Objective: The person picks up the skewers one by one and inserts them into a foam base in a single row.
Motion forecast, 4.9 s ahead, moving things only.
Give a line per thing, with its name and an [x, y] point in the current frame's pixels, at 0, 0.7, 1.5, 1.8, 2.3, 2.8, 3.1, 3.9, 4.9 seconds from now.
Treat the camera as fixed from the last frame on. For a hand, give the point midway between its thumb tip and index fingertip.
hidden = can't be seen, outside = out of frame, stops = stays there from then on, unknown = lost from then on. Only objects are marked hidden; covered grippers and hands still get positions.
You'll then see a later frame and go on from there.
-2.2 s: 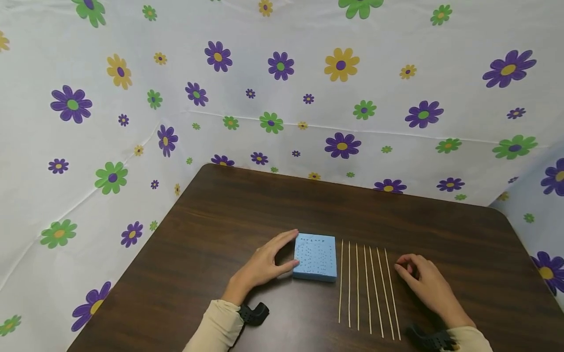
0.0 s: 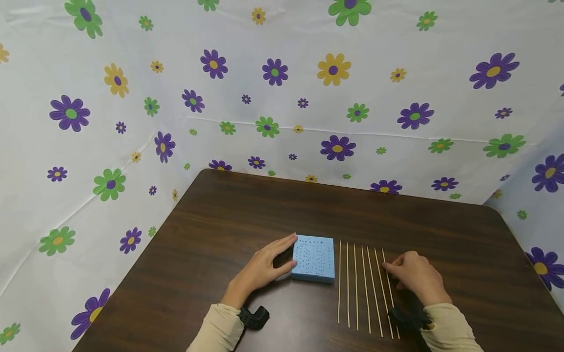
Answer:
thin wooden skewer: [390, 292] [397, 295] [389, 266] [367, 260] [332, 241] [330, 222] [327, 211] [309, 215] [308, 220]
right hand: [389, 272] [394, 278] [383, 249] [356, 240] [330, 217] [324, 221] [316, 225] [305, 233] [304, 238]

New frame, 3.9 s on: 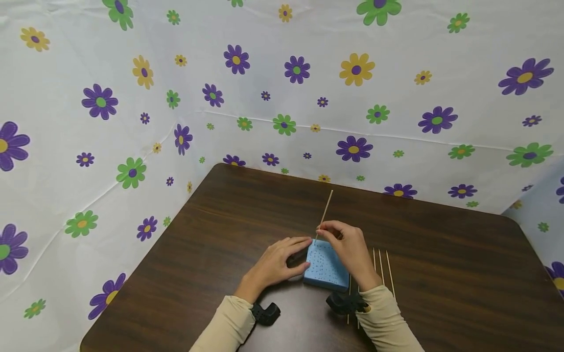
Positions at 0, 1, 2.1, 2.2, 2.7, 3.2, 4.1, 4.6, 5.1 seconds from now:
thin wooden skewer: [391, 280] [391, 280] [391, 280] [391, 280] [391, 280] [391, 280] [401, 298] [405, 299] [407, 296]
right hand: [319, 232] [318, 236] [365, 234] [373, 235] [397, 243] [399, 260] [394, 270] stops

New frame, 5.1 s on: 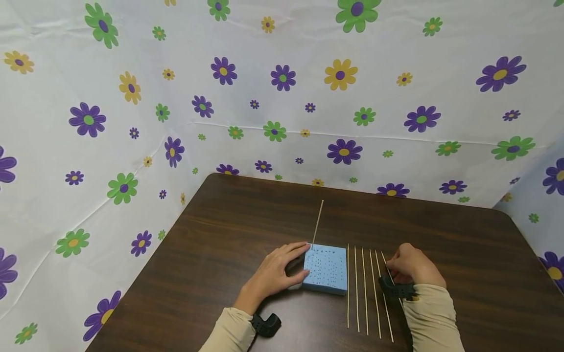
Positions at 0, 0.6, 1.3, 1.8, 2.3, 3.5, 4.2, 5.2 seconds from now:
thin wooden skewer: [397, 294] [398, 295] [399, 292] [393, 272] [372, 257] [346, 210] [328, 215] [320, 222]
right hand: [391, 269] [392, 270] [394, 266] [391, 241] [367, 232] [336, 225] [321, 238] [317, 241]

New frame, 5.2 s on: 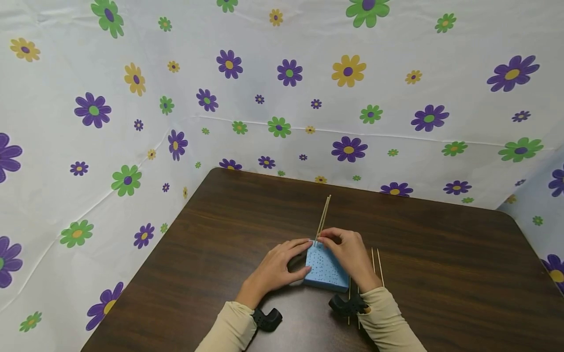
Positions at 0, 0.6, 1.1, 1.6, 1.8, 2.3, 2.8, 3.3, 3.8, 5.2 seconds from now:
thin wooden skewer: [382, 281] [382, 281] [382, 281] [382, 281] [382, 281] [382, 281] [382, 281] [382, 281] [404, 297] [410, 296]
right hand: [320, 239] [320, 240] [320, 240] [332, 237] [347, 238] [373, 246] [386, 254] [389, 263] [386, 266] [390, 268]

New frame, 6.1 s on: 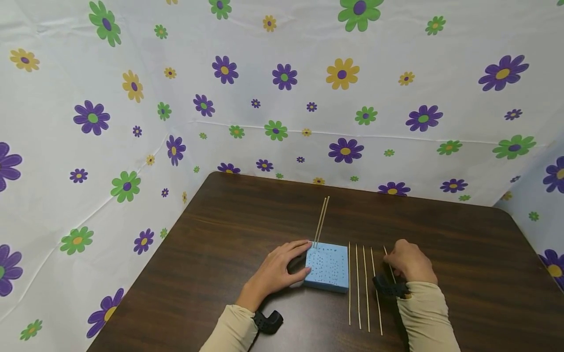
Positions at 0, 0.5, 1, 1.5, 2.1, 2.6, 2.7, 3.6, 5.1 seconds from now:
thin wooden skewer: [397, 287] [399, 271] [369, 245] [350, 248] [335, 217] [331, 218] [330, 218] [328, 221] [327, 222]
right hand: [392, 266] [389, 249] [363, 224] [349, 227] [334, 231] [325, 236] [324, 237] [323, 239] [321, 243]

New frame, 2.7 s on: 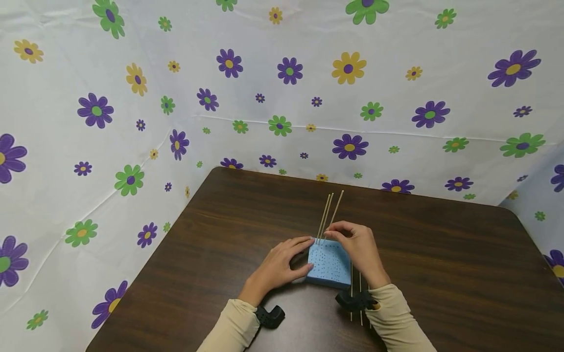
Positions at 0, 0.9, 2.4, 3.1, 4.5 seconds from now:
right hand: [327, 233] [326, 235] [324, 240] [326, 246] [357, 256]

